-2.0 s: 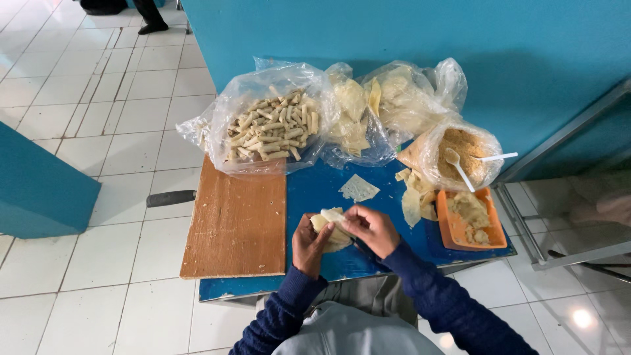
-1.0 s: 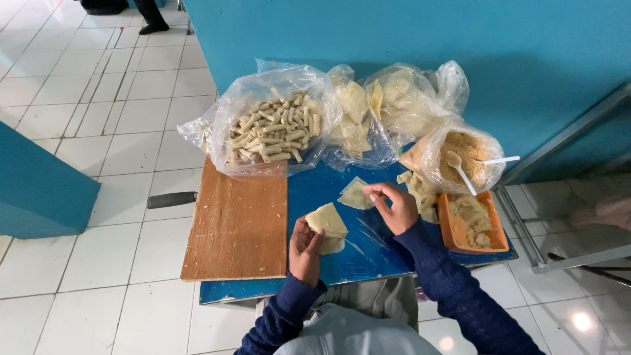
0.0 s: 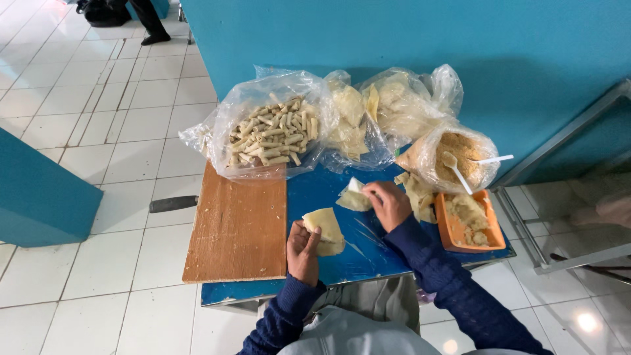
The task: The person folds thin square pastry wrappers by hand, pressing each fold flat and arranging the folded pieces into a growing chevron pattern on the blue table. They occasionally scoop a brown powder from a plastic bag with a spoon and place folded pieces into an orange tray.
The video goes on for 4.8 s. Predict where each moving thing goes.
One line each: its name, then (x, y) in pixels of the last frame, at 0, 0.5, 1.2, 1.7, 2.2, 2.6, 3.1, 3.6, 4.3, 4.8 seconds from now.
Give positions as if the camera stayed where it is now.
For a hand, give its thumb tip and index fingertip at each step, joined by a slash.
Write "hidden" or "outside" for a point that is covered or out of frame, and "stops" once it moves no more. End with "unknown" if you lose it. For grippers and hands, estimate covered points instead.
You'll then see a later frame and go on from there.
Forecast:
thin pastry wrapper: hidden hidden hidden hidden hidden (329, 218) (356, 210) (357, 210) hidden hidden
thin pastry wrapper: hidden hidden hidden hidden hidden hidden hidden hidden (334, 220) (358, 217)
right hand: (368, 191)/(367, 187) (357, 212)/(356, 205) (334, 227)/(332, 225) (373, 195)/(369, 191) (361, 225)/(358, 215) (337, 223)/(337, 221) (370, 213)/(364, 209) (352, 234)/(350, 221) (344, 215)/(338, 215) (373, 226)/(366, 221)

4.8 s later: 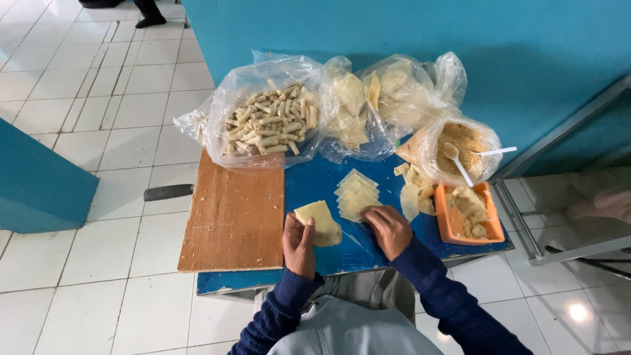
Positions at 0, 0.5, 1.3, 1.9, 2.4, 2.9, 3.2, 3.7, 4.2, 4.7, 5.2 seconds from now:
thin pastry wrapper: hidden hidden hidden (372, 190) (359, 215) hidden hidden hidden hidden hidden hidden
thin pastry wrapper: hidden hidden hidden hidden hidden hidden hidden hidden (327, 211) (353, 213) (360, 219)
right hand: (371, 218)/(364, 212) (344, 231)/(344, 218) (331, 216)/(328, 218) (377, 188)/(375, 185) (367, 231)/(364, 226) (328, 221)/(331, 218) (330, 222)/(332, 219) (331, 223)/(331, 220) (340, 205)/(334, 212) (362, 198)/(360, 196) (374, 232)/(365, 224)

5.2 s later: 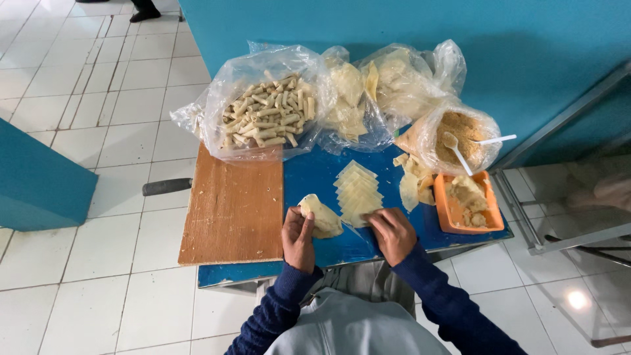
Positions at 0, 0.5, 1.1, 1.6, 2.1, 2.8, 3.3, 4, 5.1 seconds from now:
stack of pastry wrappers: (320, 216) (319, 212) (319, 216) (315, 215) (301, 212) (296, 239) (299, 242) (288, 234) (318, 236)
thin pastry wrapper: hidden hidden (373, 193) (362, 220) hidden hidden (360, 227) (358, 234) hidden
thin pastry wrapper: hidden hidden hidden hidden (325, 219) (318, 217) (323, 219) (323, 219) (362, 230)
left hand: (310, 216)/(308, 216) (313, 214)/(313, 213) (304, 217)/(303, 217) (297, 215)/(299, 207) (285, 217)/(287, 206) (293, 239)/(290, 230) (296, 243)/(293, 231) (280, 238)/(281, 228) (306, 238)/(309, 238)
right hand: (374, 223)/(365, 215) (325, 223)/(327, 203) (379, 192)/(376, 188) (369, 240)/(364, 227) (339, 218)/(335, 207) (321, 205)/(323, 202) (369, 221)/(369, 216) (362, 235)/(357, 225) (368, 243)/(368, 238)

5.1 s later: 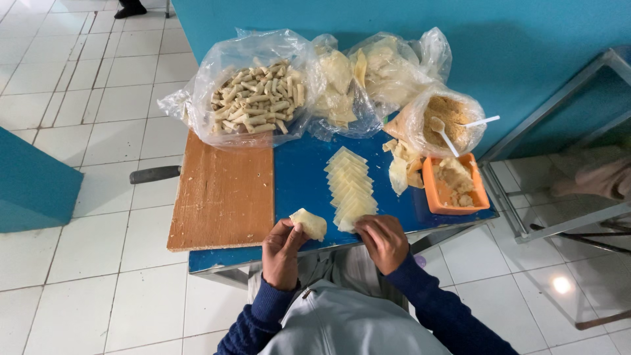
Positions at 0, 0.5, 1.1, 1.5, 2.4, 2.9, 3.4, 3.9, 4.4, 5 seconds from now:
stack of pastry wrappers: (310, 224) (328, 223) (329, 225) (326, 225) (331, 220) (331, 224) (318, 222) (328, 229) (352, 226) (349, 222)
thin pastry wrapper: hidden hidden (358, 218) (372, 214) hidden hidden hidden hidden hidden hidden
left hand: (298, 226)/(301, 226) (320, 225)/(320, 225) (306, 219)/(313, 225) (303, 220)/(308, 223) (316, 219)/(324, 221) (309, 220)/(314, 223) (309, 220)/(300, 228) (326, 233)/(312, 224) (344, 229)/(338, 215) (355, 249)/(359, 225)
right hand: (359, 229)/(359, 224) (331, 234)/(336, 220) (370, 210)/(362, 205) (387, 205)/(381, 200) (351, 225)/(352, 214) (376, 208)/(374, 208) (372, 232)/(368, 224) (361, 242)/(365, 230) (362, 227)/(369, 221) (364, 226)/(368, 213)

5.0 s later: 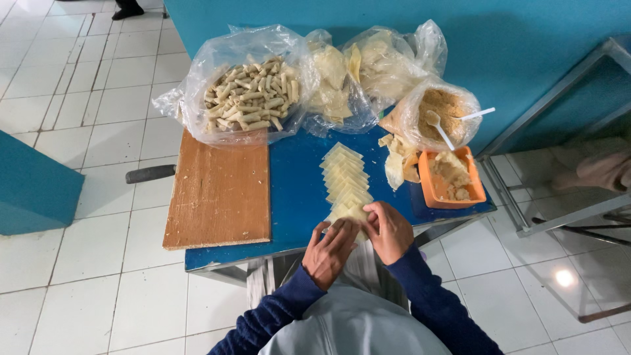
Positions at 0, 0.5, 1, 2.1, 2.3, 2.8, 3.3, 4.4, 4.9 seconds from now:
left hand: (354, 245)/(357, 221) (352, 247)/(356, 223) (348, 247)/(354, 224) (354, 248)/(352, 221) (355, 246)/(351, 219) (354, 244)/(352, 219) (355, 245)/(353, 222) (353, 221)/(343, 187) (348, 216)/(338, 184)
right hand: (363, 222)/(366, 209) (447, 195)/(452, 165) (430, 215)/(454, 164) (382, 221)/(357, 205) (376, 218)/(353, 206) (395, 205)/(362, 193) (377, 212)/(348, 201) (374, 196)/(350, 177) (382, 194)/(349, 183)

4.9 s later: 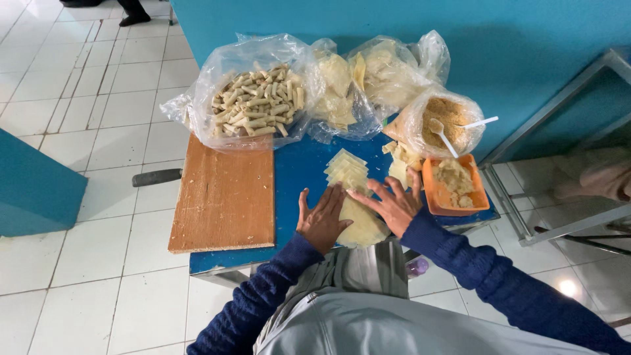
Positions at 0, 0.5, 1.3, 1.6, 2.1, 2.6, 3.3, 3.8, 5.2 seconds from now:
left hand: (350, 222)/(341, 190) (352, 216)/(342, 192) (357, 208)/(342, 188) (353, 201)/(342, 174) (353, 198)/(341, 171) (357, 193)/(341, 171) (343, 185)/(340, 170) (365, 256)/(367, 226) (369, 260)/(367, 228)
right hand: (384, 200)/(352, 189) (378, 185)/(343, 173) (373, 172)/(338, 154) (366, 170)/(339, 154) (376, 176)/(345, 163) (367, 158)/(331, 143) (391, 185)/(368, 177) (382, 218)/(371, 214) (370, 218)/(342, 210)

